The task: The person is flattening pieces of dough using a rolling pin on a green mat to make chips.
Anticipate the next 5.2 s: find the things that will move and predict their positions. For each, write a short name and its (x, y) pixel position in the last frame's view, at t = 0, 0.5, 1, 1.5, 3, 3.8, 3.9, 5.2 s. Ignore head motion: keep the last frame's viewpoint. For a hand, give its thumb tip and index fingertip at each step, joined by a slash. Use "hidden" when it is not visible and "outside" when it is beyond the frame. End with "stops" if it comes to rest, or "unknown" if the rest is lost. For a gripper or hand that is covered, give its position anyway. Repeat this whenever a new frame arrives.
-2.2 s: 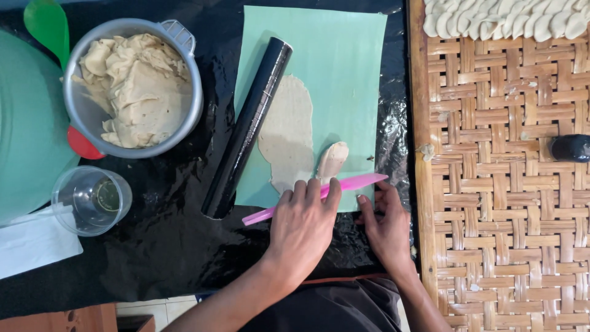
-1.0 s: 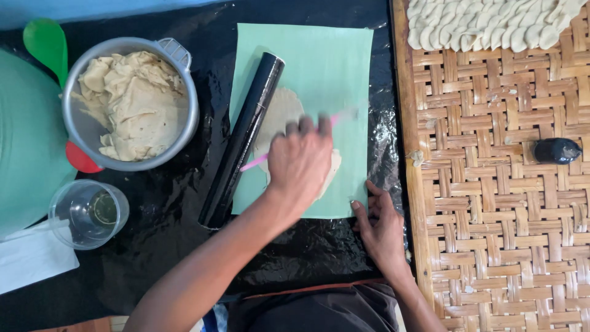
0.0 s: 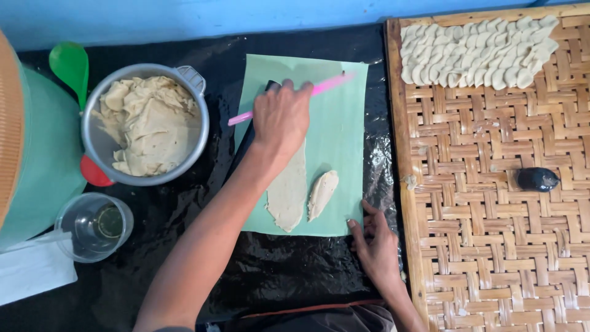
pink spatula: (295, 97) (250, 68) (286, 58) (283, 46) (328, 202) (143, 144) (151, 145) (151, 145)
black rolling pin: (242, 155) (242, 155) (242, 155) (242, 155) (242, 155) (242, 155) (242, 155) (299, 200)
small oblong dough piece: (322, 195) (322, 195) (322, 195) (322, 195) (322, 188) (294, 193) stops
left hand: (297, 99)/(302, 92) (250, 68)/(253, 60) (295, 59)/(297, 60) (293, 46)/(295, 47) (328, 225)/(320, 212) (161, 171)/(140, 148) (182, 175)/(166, 163) (296, 204)/(270, 172)
right hand: (351, 223)/(364, 204) (351, 223)/(365, 204) (352, 222)/(365, 203) (354, 222)/(367, 204) (361, 216)/(370, 195) (360, 216)/(369, 194) (360, 216)/(369, 194) (342, 175)/(340, 148)

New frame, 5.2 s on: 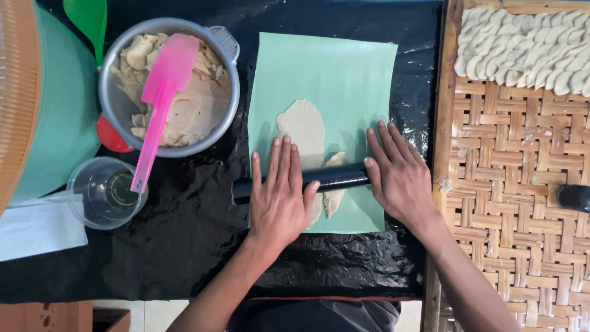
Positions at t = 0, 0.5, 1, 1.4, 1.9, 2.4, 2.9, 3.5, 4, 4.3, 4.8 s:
black rolling pin: (318, 180) (323, 149) (317, 177) (317, 197) (318, 206) (321, 169) (319, 199) (325, 190) (325, 161) (329, 139) (329, 156)
large flat dough piece: (302, 157) (302, 157) (302, 157) (302, 157) (302, 157) (302, 157) (302, 157) (302, 157) (302, 157) (302, 157) (303, 169)
left hand: (316, 183)/(292, 146) (315, 120)/(286, 83) (311, 189)/(294, 147) (294, 211)/(298, 191) (303, 221)/(300, 186) (314, 138)/(297, 96) (317, 209)/(300, 170) (300, 202)/(302, 181) (322, 147)/(305, 108) (325, 89)/(300, 48) (314, 177)/(316, 143)
right hand: (370, 159)/(372, 129) (369, 99)/(384, 72) (366, 169)/(390, 135) (365, 208)/(375, 181) (361, 216)/(372, 184) (368, 140)/(382, 112) (363, 202)/(385, 166) (364, 204)/(374, 175) (364, 145)/(376, 114) (366, 94)/(386, 60) (348, 84)/(358, 36)

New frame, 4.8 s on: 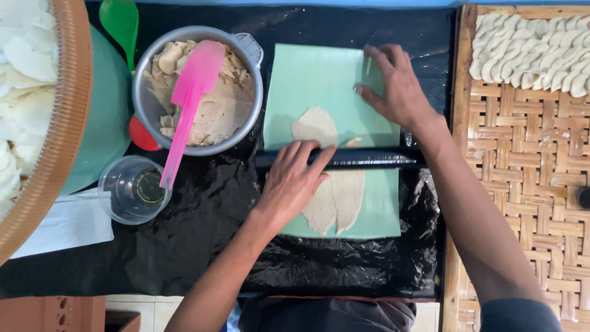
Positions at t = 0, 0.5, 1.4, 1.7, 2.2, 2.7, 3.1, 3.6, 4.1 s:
black rolling pin: (341, 159) (333, 161) (329, 154) (331, 180) (333, 174) (335, 171) (341, 174) (338, 143) (339, 176)
green mat: (334, 141) (332, 158) stops
large flat dough piece: (317, 170) (315, 187) stops
left hand: (326, 179)/(329, 146) (329, 179)/(329, 147) (322, 170)/(313, 141) (329, 196)/(320, 169) (333, 169)/(312, 136) (336, 166)/(321, 128) (335, 176)/(320, 140) (341, 117)/(314, 74) (338, 189)/(318, 151)
right hand: (360, 91)/(369, 47) (387, 140)/(391, 112) (380, 119)/(384, 97) (381, 179)/(393, 150) (377, 158)/(382, 128) (377, 149)/(389, 118) (372, 177)/(386, 143) (371, 113)/(386, 80) (379, 181)/(385, 155)

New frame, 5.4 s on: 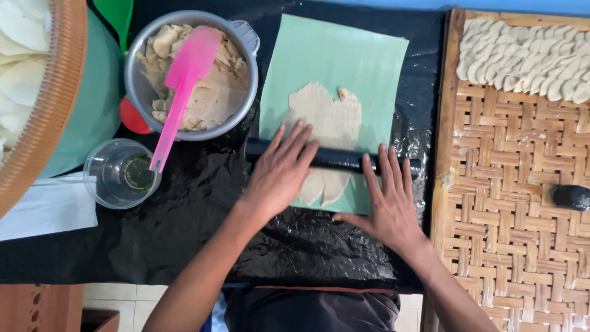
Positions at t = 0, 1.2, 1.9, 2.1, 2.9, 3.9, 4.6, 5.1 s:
pink spatula: (184, 89) (184, 89) (184, 89) (184, 89) (170, 90) (324, 149) (324, 143) (327, 142)
black rolling pin: (334, 159) (331, 190) (304, 148) (267, 144) stops
green mat: (330, 115) (326, 134) stops
large flat dough piece: (318, 141) (317, 161) stops
small oblong dough piece: (343, 146) (341, 165) stops
left hand: (314, 170)/(314, 142) (295, 207)/(307, 175) (281, 189)/(273, 161) (262, 181)/(246, 161) (172, 138)/(160, 115) (317, 168)/(316, 130) (315, 164)/(321, 126) (324, 156)/(324, 124)
right hand: (335, 218)/(368, 154) (369, 216)/(382, 187) (374, 226)/(365, 210) (366, 242)/(366, 228) (377, 207)/(379, 193) (361, 222)/(368, 203) (369, 93)/(359, 82) (378, 126)/(367, 95)

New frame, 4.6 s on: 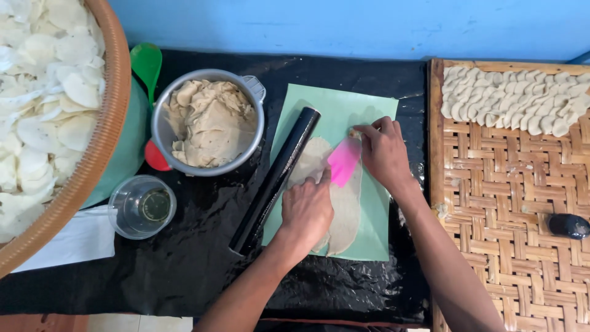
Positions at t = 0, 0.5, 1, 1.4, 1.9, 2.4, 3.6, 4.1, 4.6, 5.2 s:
pink spatula: (327, 180) (330, 178) (184, 137) (159, 147) (206, 153) (173, 145) (176, 138) (182, 143) (194, 149) (274, 195)
rough lump of dough: hidden hidden hidden hidden hidden hidden hidden (230, 122) (241, 130) (308, 159)
left hand: (319, 199)/(325, 165) (327, 191)/(328, 163) (194, 177)/(174, 150) (167, 186)/(148, 152) (203, 179)/(195, 161) (175, 147)/(171, 145) (182, 133)/(182, 140) (193, 131)/(195, 137) (204, 140)/(200, 144) (267, 198)/(267, 192)
right hand: (366, 136)/(357, 127) (375, 164)/(364, 138) (375, 197)/(371, 177) (388, 215)/(388, 195) (377, 225)/(381, 203) (278, 179)/(285, 145) (238, 151)/(251, 129) (238, 152)/(252, 128) (238, 154)/(253, 126) (355, 221)/(369, 195)

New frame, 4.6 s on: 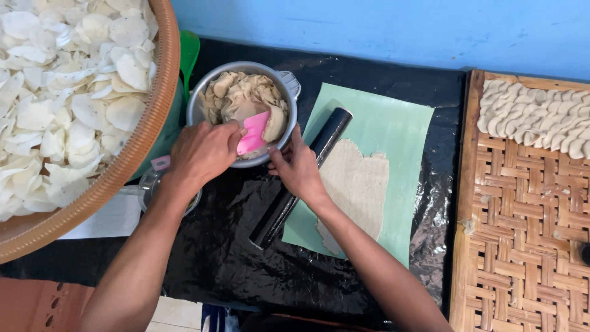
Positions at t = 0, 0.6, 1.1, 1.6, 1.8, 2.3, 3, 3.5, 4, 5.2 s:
pink spatula: (229, 139) (302, 193) (347, 240) (335, 236) (326, 223) (377, 276) (363, 273) (365, 264) (289, 167) (252, 129)
black rolling pin: (301, 178) (301, 178) (301, 178) (301, 178) (301, 178) (301, 178) (301, 178) (301, 178) (301, 178) (362, 223)
green mat: (360, 175) (360, 175) (360, 175) (363, 169) (363, 168) (357, 160) (359, 165) stops
rough lump of dough: (274, 125) (338, 160) (383, 230) (378, 230) (383, 226) (368, 221) stops
left hand: (240, 132)/(235, 135) (297, 196)/(298, 190) (339, 256)/(363, 228) (320, 251)/(354, 228) (319, 237)/(347, 214) (372, 281)/(373, 290) (356, 282)/(358, 301) (365, 264)/(369, 283) (303, 190)/(291, 177) (338, 231)/(350, 207)
right hand: (271, 148)/(287, 122) (382, 228)/(398, 203) (401, 264)/(410, 249) (403, 257)/(410, 258) (403, 256)/(407, 260) (405, 262)/(392, 246) (391, 265)/(389, 252) (393, 265)/(393, 251) (397, 258)/(396, 247) (439, 237)/(445, 223)

